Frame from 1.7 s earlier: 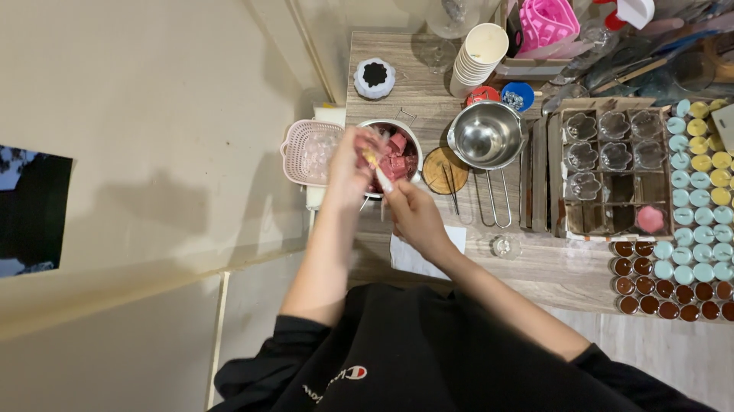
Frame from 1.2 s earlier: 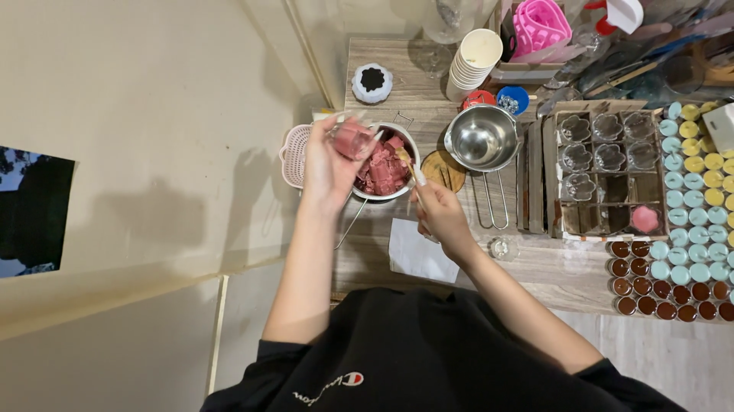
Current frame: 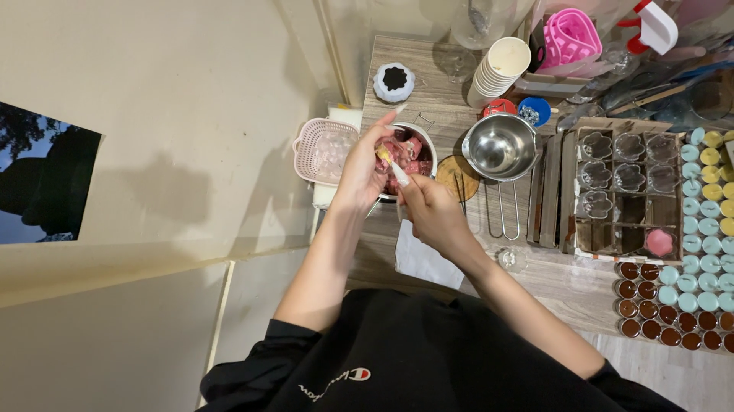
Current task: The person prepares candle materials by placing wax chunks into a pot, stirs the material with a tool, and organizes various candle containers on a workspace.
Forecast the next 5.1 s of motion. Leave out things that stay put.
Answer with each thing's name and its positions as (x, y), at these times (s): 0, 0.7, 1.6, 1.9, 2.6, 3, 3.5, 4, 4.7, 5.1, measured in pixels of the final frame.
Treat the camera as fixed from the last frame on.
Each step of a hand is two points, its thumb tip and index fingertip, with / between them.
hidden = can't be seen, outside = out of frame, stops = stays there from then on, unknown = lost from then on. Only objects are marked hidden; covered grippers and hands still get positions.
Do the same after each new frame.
small gold spoon: (393, 167) (393, 161) (405, 137) (417, 160) (388, 174) (390, 166) (399, 163) (406, 162) (412, 175) (398, 181)
flower-shaped glass cup: (389, 154) (386, 154) (389, 133) (374, 134) (378, 155) (381, 150) (375, 152) (354, 147) (353, 154) (373, 168)
left hand: (387, 128)/(397, 111) (387, 136)/(402, 129) (391, 115)/(397, 107) (374, 114)/(376, 103) (363, 130)/(383, 139) (364, 129)/(386, 138) (360, 136)/(368, 147) (331, 129)/(345, 136) (334, 145)/(358, 137) (357, 143)/(376, 153)
right hand: (406, 180)/(404, 204) (404, 168)/(405, 196) (413, 144)/(413, 166) (425, 165)/(427, 188) (401, 185)/(400, 180) (399, 180)/(399, 167) (396, 183)/(399, 180) (413, 174)/(415, 173) (423, 181)/(425, 184) (412, 192)/(410, 184)

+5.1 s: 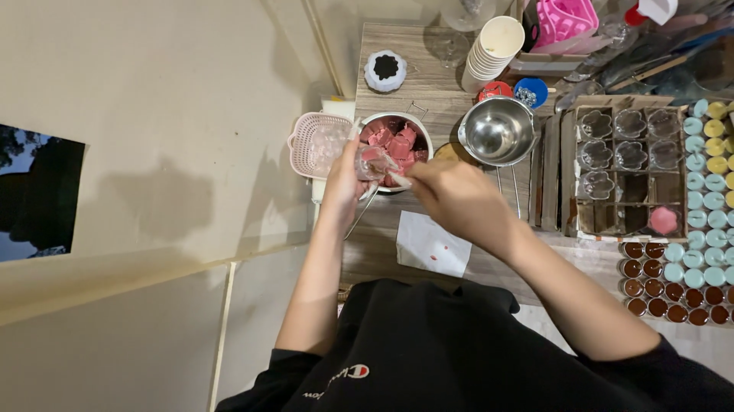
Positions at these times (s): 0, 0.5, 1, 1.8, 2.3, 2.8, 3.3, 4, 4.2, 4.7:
small gold spoon: (396, 175) (388, 172) (377, 175) (382, 167) (402, 163) (393, 182) (388, 177) (386, 179) (397, 177) (391, 179)
flower-shaped glass cup: (370, 162) (379, 166) (367, 166) (355, 165) (349, 167) (379, 168) (369, 165) (370, 166) (360, 170) (368, 171)
left hand: (353, 138)/(373, 147) (365, 142)/(384, 152) (351, 143)/(367, 150) (336, 150)/(359, 161) (330, 152)/(356, 156) (357, 151)/(382, 158) (349, 147)/(370, 151) (348, 149)/(371, 154) (340, 151)/(365, 155) (345, 153)/(378, 169)
right hand: (411, 185)/(408, 177) (399, 183)/(403, 180) (395, 186)/(390, 178) (399, 184)/(396, 176) (419, 170)/(414, 173) (403, 191)/(407, 187) (401, 186)/(408, 187) (396, 187)/(403, 185) (405, 185)/(416, 190) (408, 188)/(411, 188)

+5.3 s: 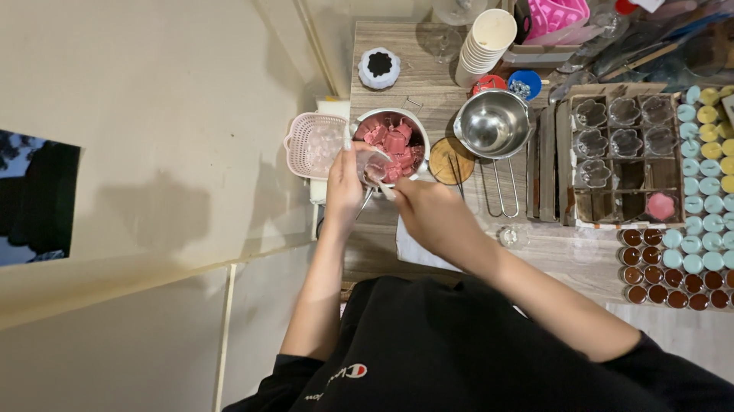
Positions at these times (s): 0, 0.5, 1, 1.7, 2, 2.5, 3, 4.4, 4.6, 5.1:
small gold spoon: (383, 188) (381, 180) (394, 172) (405, 165) (406, 169) (527, 193) (687, 241) (733, 234) outside outside
flower-shaped glass cup: (372, 166) (359, 158) (349, 147) (318, 177) (338, 185) (437, 221) (600, 186) (658, 183) stops
flower-shaped glass cup: (510, 236) (510, 236) (510, 236) (510, 236) (510, 236) (510, 236) (510, 236) (544, 252) (645, 246) (690, 170)
left hand: (348, 147)/(372, 150) (331, 145)/(354, 146) (344, 144)/(345, 136) (290, 168)/(314, 162) (304, 169)/(335, 165) (447, 247)/(465, 201) (629, 214)/(626, 184) (562, 263)/(551, 234) (674, 275)/(646, 235) (704, 200)/outside
right hand: (396, 195)/(403, 195) (389, 191)/(395, 191) (403, 181)/(409, 184) (415, 173)/(417, 180) (414, 175)/(415, 186) (536, 210)/(521, 221) (684, 256)/(663, 257) outside/(720, 259) outside outside

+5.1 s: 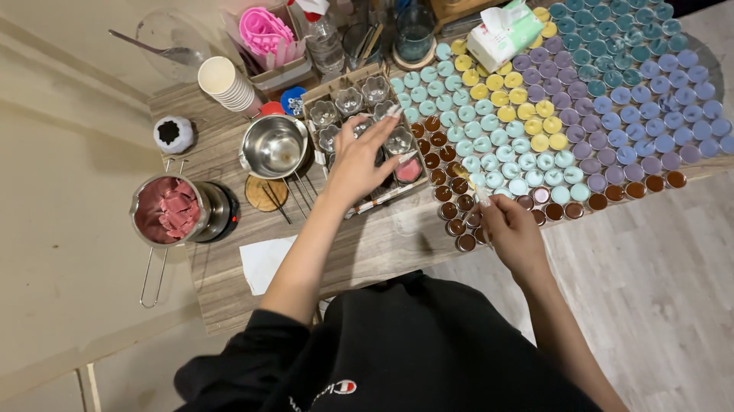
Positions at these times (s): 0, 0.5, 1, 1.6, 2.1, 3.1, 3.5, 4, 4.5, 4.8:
small gold spoon: (477, 190) (466, 182) (466, 191) (434, 191) (277, 208) (148, 275) (148, 273) (154, 269) (132, 262) (131, 258)
flower-shaped glass cup: (382, 142) (394, 143) (394, 149) (395, 157) stops
flower-shaped glass cup: (408, 171) (408, 171) (406, 167) (334, 158) (210, 253) (186, 255) (195, 252) (193, 252) (183, 243) (180, 243)
left hand: (400, 164)/(397, 120) (387, 188)/(400, 147) (395, 182)/(408, 150) (324, 159)/(334, 145) (170, 254)/(194, 230) (152, 242)/(176, 235) (161, 240)/(175, 224) (158, 240)/(179, 217) (142, 227)/(165, 209) (144, 227)/(164, 212)
right hand: (484, 202)/(474, 215) (476, 196)/(467, 209) (475, 205)/(466, 216) (444, 207)/(438, 218) (285, 224)/(290, 231) (161, 287)/(170, 307) (159, 289)/(173, 301) (165, 285)/(176, 303) (142, 273)/(152, 297) (144, 271)/(150, 291)

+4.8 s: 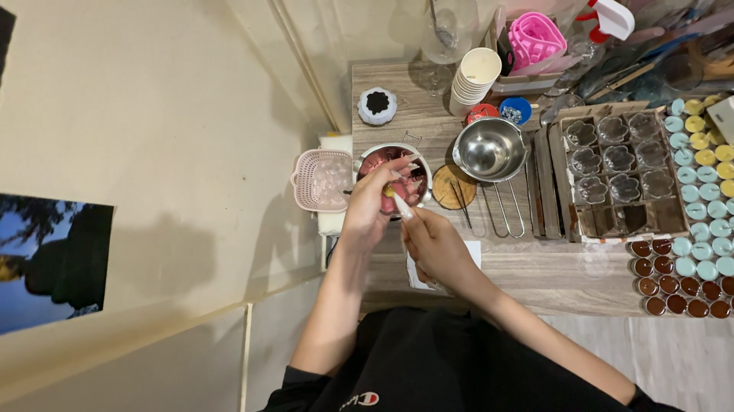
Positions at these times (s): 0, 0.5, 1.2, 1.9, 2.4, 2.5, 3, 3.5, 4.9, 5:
small gold spoon: (397, 199) (395, 199) (385, 165) (411, 175) (404, 190) (398, 199) (393, 207) (392, 205) (402, 191) (403, 186)
flower-shaped glass cup: (393, 197) (389, 198) (380, 177) (358, 165) (365, 186) (375, 194) (387, 201) (384, 204) (362, 204) (361, 206)
left hand: (393, 172)/(408, 163) (391, 173)/(405, 164) (375, 152)/(393, 146) (366, 157)/(359, 131) (351, 166)/(372, 159) (357, 167)/(383, 171) (371, 174)/(392, 185) (368, 178)/(387, 190) (339, 185)/(366, 191) (338, 186)/(365, 192)
right hand: (409, 216)/(406, 238) (405, 210)/(401, 236) (392, 172)/(392, 196) (416, 178)/(412, 202) (424, 205)/(414, 194) (419, 208)/(406, 194) (419, 219)/(400, 203) (421, 220)/(401, 205) (411, 200)/(413, 198) (414, 194)/(412, 191)

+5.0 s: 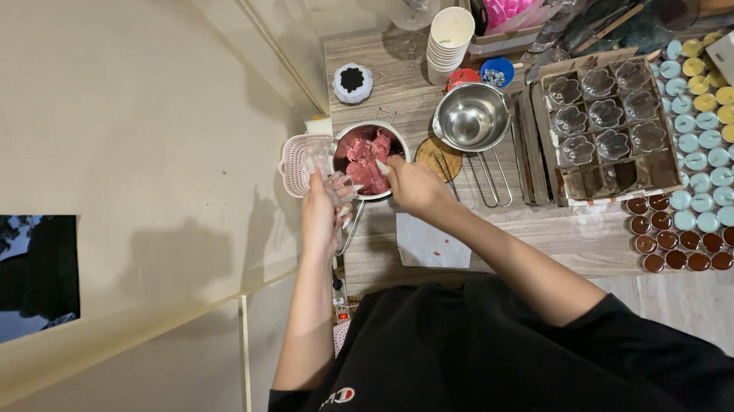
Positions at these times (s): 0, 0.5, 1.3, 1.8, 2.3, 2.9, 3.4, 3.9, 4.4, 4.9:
small gold spoon: (380, 164) (380, 171) (369, 187) (369, 192) (375, 188) (374, 192) (382, 164) (387, 163) (402, 160) (500, 177)
flower-shaped glass cup: (339, 189) (343, 192) (357, 182) (354, 184) (354, 186) (350, 184) (327, 188) (318, 203) (324, 193) (385, 195)
left hand: (312, 170)/(343, 174) (319, 173)/(347, 177) (334, 167)/(359, 170) (331, 167)/(359, 174) (330, 170)/(355, 178) (334, 169)/(347, 181) (317, 176)/(320, 186) (304, 197)/(311, 201) (297, 182)/(322, 172) (364, 223)/(378, 159)
right hand: (391, 171)/(390, 168) (387, 176)/(392, 187) (398, 206)/(383, 190) (396, 202)/(385, 193) (388, 197)/(389, 189) (390, 199)/(385, 189) (396, 177)/(399, 175) (393, 166)/(396, 187) (408, 167)/(403, 180) (514, 207)/(487, 207)

